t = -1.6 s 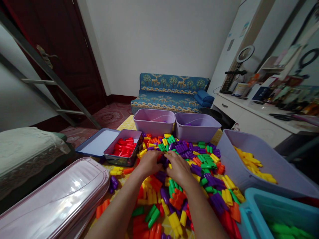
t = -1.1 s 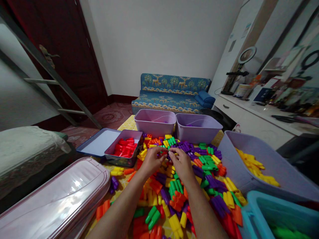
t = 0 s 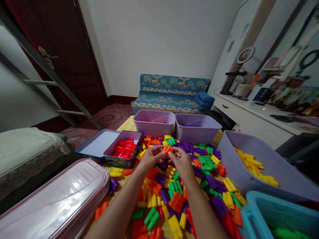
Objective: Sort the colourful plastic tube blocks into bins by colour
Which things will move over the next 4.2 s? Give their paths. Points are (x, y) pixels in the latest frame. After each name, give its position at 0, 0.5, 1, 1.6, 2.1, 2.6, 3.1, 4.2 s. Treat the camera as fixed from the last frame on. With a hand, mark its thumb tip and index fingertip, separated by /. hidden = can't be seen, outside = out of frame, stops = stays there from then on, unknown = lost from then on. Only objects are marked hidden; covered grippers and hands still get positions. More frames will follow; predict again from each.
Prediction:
orange tube block: (167, 150) (164, 158) (155, 118) (158, 122) stops
yellow tube block: hidden hidden hidden (172, 155) (165, 151) hidden hidden hidden
left hand: (168, 153)/(167, 148) (165, 163)/(161, 162) (162, 119)/(160, 115) (163, 163)/(166, 155) (165, 157)/(169, 149) (158, 169)/(159, 160) (163, 168)/(167, 152) (137, 137)/(140, 133)
right hand: (169, 152)/(169, 149) (169, 156)/(168, 152) (172, 153)/(171, 150) (173, 161)/(176, 153) (172, 161)/(171, 146) (173, 164)/(174, 156) (177, 168)/(175, 151) (179, 147)/(179, 146)

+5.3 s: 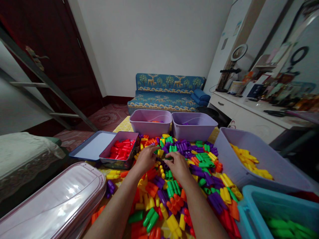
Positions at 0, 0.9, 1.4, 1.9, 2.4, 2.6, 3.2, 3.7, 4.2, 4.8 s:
yellow tube block: (160, 153) (243, 151) hidden hidden hidden hidden hidden hidden hidden hidden
green tube block: hidden hidden hidden (168, 152) (157, 149) (164, 150) (167, 156) (167, 156) (168, 154) (294, 163)
left hand: (155, 155)/(160, 148) (161, 158)/(162, 150) (165, 162)/(163, 149) (164, 157)/(167, 148) (155, 142)/(153, 143) (163, 146)/(161, 146) (162, 159)/(163, 151) (157, 153)/(160, 149) (167, 156)/(167, 147) (165, 160)/(165, 151)
right hand: (167, 160)/(165, 157) (246, 153)/(279, 148) (174, 159)/(175, 147) (171, 154)/(168, 148) (170, 155)/(169, 147) (165, 153)/(165, 146) (169, 157)/(167, 155) (170, 157)/(168, 154) (171, 158)/(169, 154) (285, 159)/(288, 158)

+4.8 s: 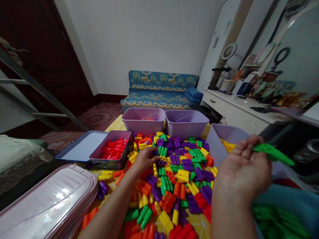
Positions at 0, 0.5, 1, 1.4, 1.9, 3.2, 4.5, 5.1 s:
purple tube block: hidden hidden (169, 158) (170, 155) (179, 113) hidden hidden hidden
purple tube block: (153, 153) (155, 153) (160, 160) (156, 153) (160, 131) hidden hidden hidden
purple tube block: hidden hidden hidden hidden hidden (166, 148) (164, 148) (187, 110)
left hand: (159, 157)/(158, 149) (159, 158)/(158, 148) (160, 167)/(164, 155) (157, 156)/(159, 148) (162, 133)/(160, 127) (161, 148)/(160, 148) (157, 147)/(155, 138) (169, 116)/(167, 109)
right hand: (266, 150)/(269, 149) (173, 147)/(175, 141) (168, 161)/(169, 157) (168, 156)/(169, 153) (179, 122)/(181, 117) (164, 150)/(163, 150) (164, 150)/(165, 152) (180, 120)/(182, 119)

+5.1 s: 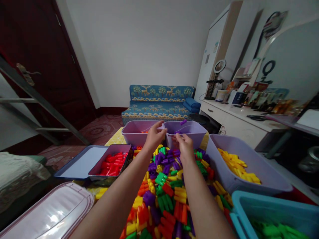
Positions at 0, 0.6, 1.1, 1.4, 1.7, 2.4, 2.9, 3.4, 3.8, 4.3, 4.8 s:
left hand: (167, 129)/(164, 122) (158, 170)/(159, 154) (155, 168)/(160, 152) (160, 164)/(161, 154) (158, 163)/(162, 158) (156, 155)/(156, 152) (159, 158)/(161, 155) (153, 161)/(154, 158) (158, 168)/(158, 156) (160, 163)/(159, 152) (161, 161)/(163, 158)
right hand: (177, 132)/(180, 131) (164, 168)/(162, 157) (163, 164)/(160, 157) (163, 160)/(162, 158) (162, 159)/(162, 158) (165, 157)/(166, 156) (164, 163)/(163, 160) (172, 151)/(173, 149) (165, 172)/(165, 156) (161, 168)/(161, 151) (161, 168)/(159, 160)

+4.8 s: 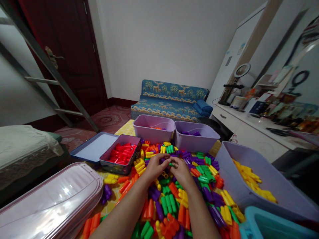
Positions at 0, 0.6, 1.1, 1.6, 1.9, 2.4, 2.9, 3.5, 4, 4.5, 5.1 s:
purple tube block: (164, 161) (161, 160) (163, 160) (162, 153) hidden hidden hidden hidden hidden hidden hidden
orange tube block: hidden hidden (177, 163) (174, 155) (180, 167) hidden hidden hidden hidden hidden hidden
green tube block: hidden hidden hidden hidden hidden hidden (180, 165) (305, 224) hidden hidden hidden
left hand: (170, 159)/(171, 156) (162, 161)/(161, 154) (165, 162)/(164, 154) (163, 156)/(162, 148) (160, 154)/(161, 151) (163, 181)/(174, 169) (169, 174)/(173, 158) (168, 174)/(173, 161) (176, 168)/(175, 159) (173, 165)/(175, 147) (158, 176)/(165, 156)
right hand: (169, 166)/(166, 158) (188, 163)/(195, 158) (175, 167)/(177, 157) (173, 162)/(174, 147) (183, 173)/(182, 165) (176, 173)/(172, 161) (182, 169)/(177, 159) (292, 220)/(274, 202) (193, 177)/(186, 163) (176, 165)/(172, 149) (192, 180)/(185, 165)

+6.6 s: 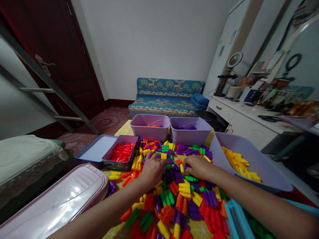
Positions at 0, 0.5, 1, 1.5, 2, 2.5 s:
green triple tube block: hidden hidden (162, 120) (158, 124) stops
left hand: (165, 168)/(169, 164) (165, 157)/(167, 155) (162, 117)/(163, 120) (159, 121)/(159, 124) (158, 123)/(157, 124) (159, 126)/(158, 126)
right hand: (187, 167)/(185, 166) (185, 128)/(184, 129) (179, 129)/(184, 133) (179, 130)/(183, 133) (179, 130)/(183, 133) (180, 131)/(184, 131)

